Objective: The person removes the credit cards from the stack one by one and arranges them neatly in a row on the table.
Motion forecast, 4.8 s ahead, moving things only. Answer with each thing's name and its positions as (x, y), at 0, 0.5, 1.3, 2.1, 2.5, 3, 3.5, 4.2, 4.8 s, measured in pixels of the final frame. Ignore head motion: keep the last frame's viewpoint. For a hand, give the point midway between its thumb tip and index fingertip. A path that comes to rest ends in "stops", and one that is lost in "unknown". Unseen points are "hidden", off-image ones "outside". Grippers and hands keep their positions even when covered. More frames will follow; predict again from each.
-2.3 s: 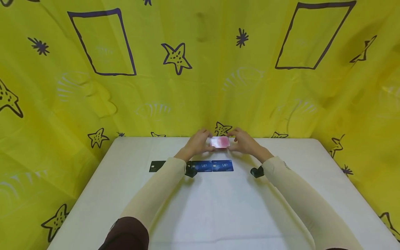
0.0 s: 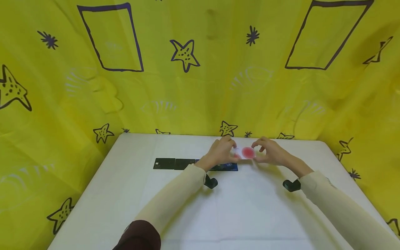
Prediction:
white card with red circle: (244, 153) (249, 157) (251, 162) (249, 164) stops
left hand: (241, 155) (245, 158) (247, 163) (245, 166) stops
right hand: (257, 155) (262, 158) (264, 163) (261, 165) stops

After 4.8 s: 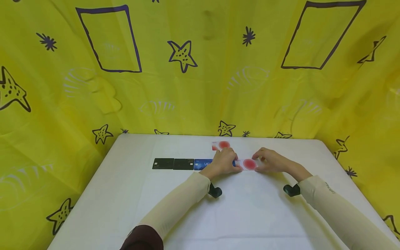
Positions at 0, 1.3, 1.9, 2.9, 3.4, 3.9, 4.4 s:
left hand: (243, 166) (242, 166) (243, 163) (232, 151) (227, 148) (224, 146) (222, 146)
right hand: (257, 166) (257, 166) (256, 164) (249, 151) (244, 147) (238, 145) (233, 145)

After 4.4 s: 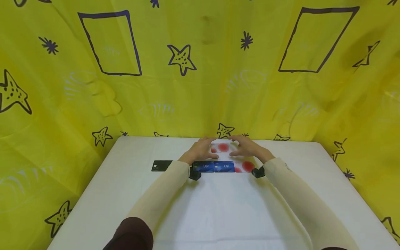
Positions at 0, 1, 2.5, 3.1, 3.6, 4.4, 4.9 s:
white card with red circle: (221, 148) (220, 147) (221, 149) (224, 147) (226, 147) (237, 148) (245, 151)
left hand: (221, 148) (217, 150) (218, 152) (221, 149) (223, 149) (234, 150) (242, 154)
right hand: (231, 147) (230, 149) (230, 151) (234, 149) (236, 148) (248, 151) (257, 154)

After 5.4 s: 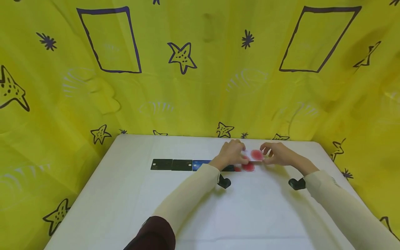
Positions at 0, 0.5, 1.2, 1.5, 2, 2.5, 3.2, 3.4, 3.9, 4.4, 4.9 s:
white card with red circle: (252, 155) (260, 160) (264, 164) stops
left hand: (249, 157) (257, 161) (261, 165) (261, 166) (261, 167) (261, 167) (261, 168) (261, 168) (261, 166) (262, 158) (253, 144)
right hand: (265, 158) (272, 162) (277, 166) (277, 167) (276, 167) (276, 167) (276, 169) (276, 168) (276, 168) (275, 161) (273, 145)

